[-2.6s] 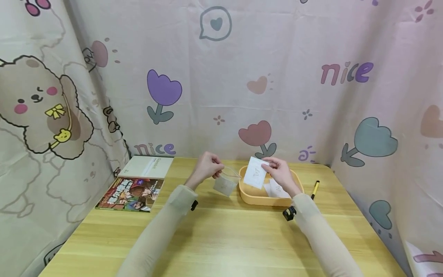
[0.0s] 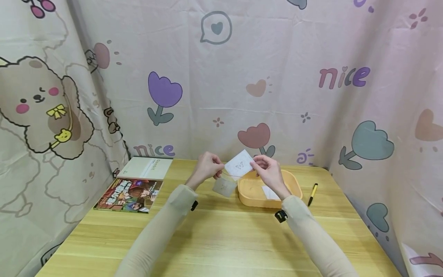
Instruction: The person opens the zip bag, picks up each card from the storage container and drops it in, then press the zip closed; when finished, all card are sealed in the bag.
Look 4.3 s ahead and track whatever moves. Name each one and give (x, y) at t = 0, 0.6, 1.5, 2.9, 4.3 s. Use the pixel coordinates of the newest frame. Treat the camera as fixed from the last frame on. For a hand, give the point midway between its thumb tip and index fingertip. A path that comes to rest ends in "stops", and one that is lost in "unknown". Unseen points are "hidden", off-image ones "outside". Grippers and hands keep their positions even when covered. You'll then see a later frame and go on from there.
white paper card: (239, 165) (235, 170) (229, 181) hidden hidden
right hand: (247, 163) (241, 167) (234, 175) (240, 175) (269, 188)

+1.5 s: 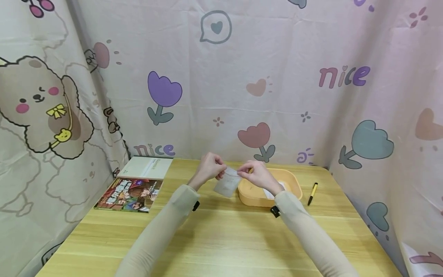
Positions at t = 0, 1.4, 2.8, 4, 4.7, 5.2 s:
right hand: (234, 175) (240, 175) (269, 188) (267, 190) stops

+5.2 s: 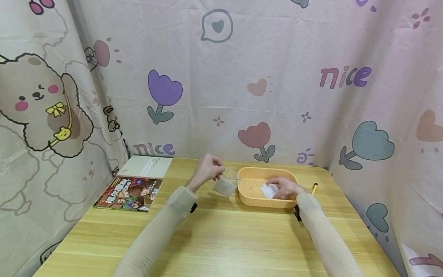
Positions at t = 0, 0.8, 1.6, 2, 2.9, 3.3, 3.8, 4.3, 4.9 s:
white paper card: (271, 191) (270, 191) (273, 189) (273, 188) (254, 173) (251, 165) (245, 162) (240, 163) (233, 171)
right hand: (267, 194) (268, 194) (267, 187) (268, 180) (256, 166) (256, 159) (252, 157) (246, 160) (238, 165)

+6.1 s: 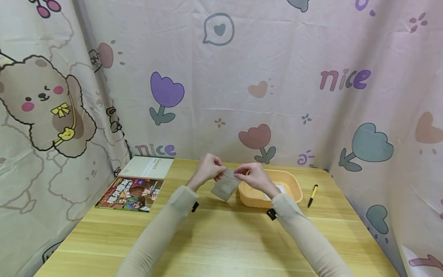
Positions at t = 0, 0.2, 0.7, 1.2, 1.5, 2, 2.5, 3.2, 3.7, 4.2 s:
right hand: (230, 176) (229, 177) (228, 180) (231, 177) (239, 175) (257, 179) (266, 186) (266, 192) stops

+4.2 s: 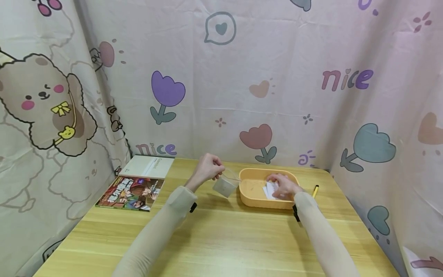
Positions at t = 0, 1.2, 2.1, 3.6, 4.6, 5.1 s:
white paper card: (273, 189) (271, 184) (258, 174) (244, 161) (234, 172) (228, 179)
right hand: (267, 191) (266, 173) (262, 167) (253, 158) (239, 167) (235, 173)

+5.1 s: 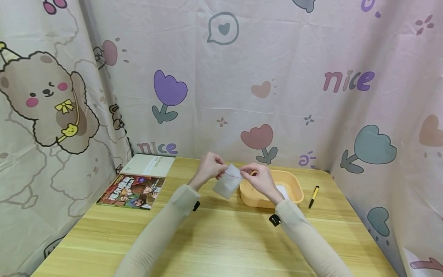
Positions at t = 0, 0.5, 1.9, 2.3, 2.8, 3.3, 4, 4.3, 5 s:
right hand: (236, 173) (231, 177) (245, 174) (255, 176) (264, 183) (269, 193) (270, 193) (270, 192) (271, 179)

